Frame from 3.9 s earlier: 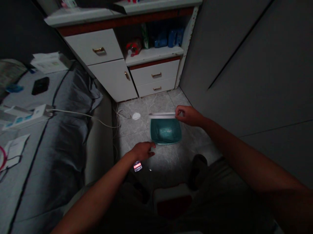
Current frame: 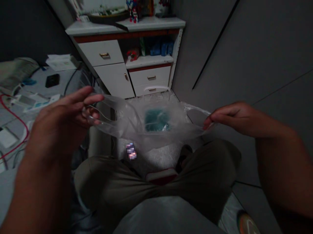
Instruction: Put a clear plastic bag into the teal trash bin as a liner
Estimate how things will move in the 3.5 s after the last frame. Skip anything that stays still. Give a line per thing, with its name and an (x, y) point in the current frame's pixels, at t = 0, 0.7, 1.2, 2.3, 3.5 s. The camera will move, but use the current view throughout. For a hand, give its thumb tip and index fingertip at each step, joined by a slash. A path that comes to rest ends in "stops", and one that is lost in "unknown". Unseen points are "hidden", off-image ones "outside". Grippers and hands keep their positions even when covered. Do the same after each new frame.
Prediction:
clear plastic bag: (154, 124) (157, 144) stops
white hinged bin rim: (157, 95) (157, 95) (157, 95) hidden (154, 107)
left hand: (87, 102)/(90, 92) (136, 123)/(136, 122) (134, 126)/(137, 122) (139, 120)/(140, 121) unknown
right hand: (208, 118)/(204, 127) (179, 133)/(186, 138) unknown

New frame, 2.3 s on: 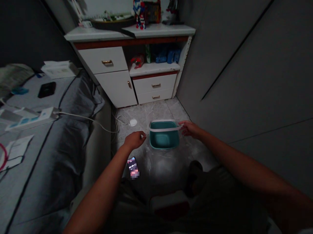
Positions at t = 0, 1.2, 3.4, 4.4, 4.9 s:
white hinged bin rim: hidden (175, 139) (165, 109) stops

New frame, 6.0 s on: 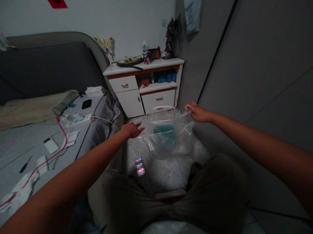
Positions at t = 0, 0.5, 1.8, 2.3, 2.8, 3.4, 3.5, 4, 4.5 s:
clear plastic bag: (167, 135) (166, 128) (164, 132) (165, 136) (165, 137) stops
left hand: (145, 128)/(140, 123) (147, 128)/(142, 111) (149, 133)/(145, 120) (151, 134)/(149, 127) (151, 134)/(149, 127) (152, 137)/(155, 136) (152, 139)/(155, 137) (151, 141)/(152, 142) (150, 147)/(152, 149)
right hand: (190, 115)/(187, 114) (189, 126)/(187, 109) unknown

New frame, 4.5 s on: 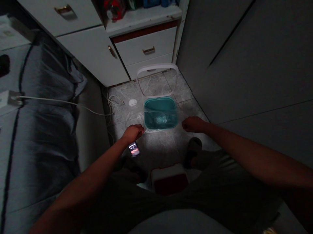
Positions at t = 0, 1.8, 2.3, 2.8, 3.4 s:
white hinged bin rim: (158, 80) (158, 80) (158, 80) (158, 80) (159, 91)
left hand: (140, 133)/(143, 134) (142, 101)/(142, 104) (144, 101)/(144, 104) (141, 99)/(142, 100) (136, 89)/(139, 92)
right hand: (188, 128)/(186, 129) (178, 102)/(178, 103) (176, 104)/(176, 105) (178, 104)/(179, 104) (181, 86)/(177, 87)

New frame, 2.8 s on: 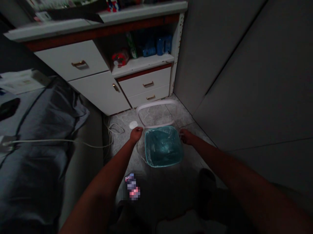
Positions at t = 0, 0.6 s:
white hinged bin rim: (157, 114) (160, 124)
left hand: (143, 128)/(143, 129) (137, 123)/(140, 125)
right hand: (181, 132)/(182, 132) (182, 117)/(178, 118)

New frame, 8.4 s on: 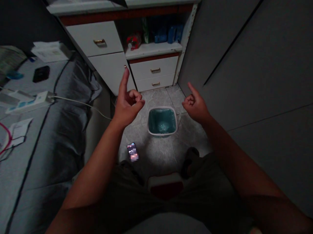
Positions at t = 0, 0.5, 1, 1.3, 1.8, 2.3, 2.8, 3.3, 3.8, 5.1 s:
clear plastic bag: (162, 122) (162, 122) (162, 122) (162, 122) (162, 122) (162, 122) (162, 122) (162, 122) (162, 121) (181, 171)
white hinged bin rim: (162, 121) (162, 121) (162, 121) (162, 121) (162, 117) (160, 94) stops
left hand: (146, 103)/(128, 72) (139, 107)/(127, 89) (144, 114)/(142, 115) (149, 143)/(151, 144) (150, 146)/(154, 137) (149, 142)/(152, 134) (146, 130)/(148, 126) (144, 126)/(144, 124) (140, 119)/(141, 120) unknown
right hand: (182, 103)/(187, 83) (185, 102)/(192, 81) (174, 121)/(171, 117) (171, 139)/(170, 139) (173, 128)/(170, 130) (174, 99)/(172, 86) (175, 100)/(174, 88) (181, 121)/(177, 121) unknown

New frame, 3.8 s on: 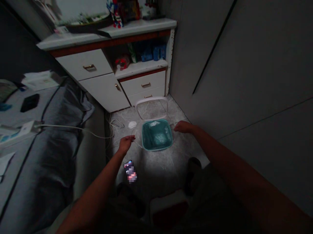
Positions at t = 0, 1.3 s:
clear plastic bag: (157, 135) (158, 225)

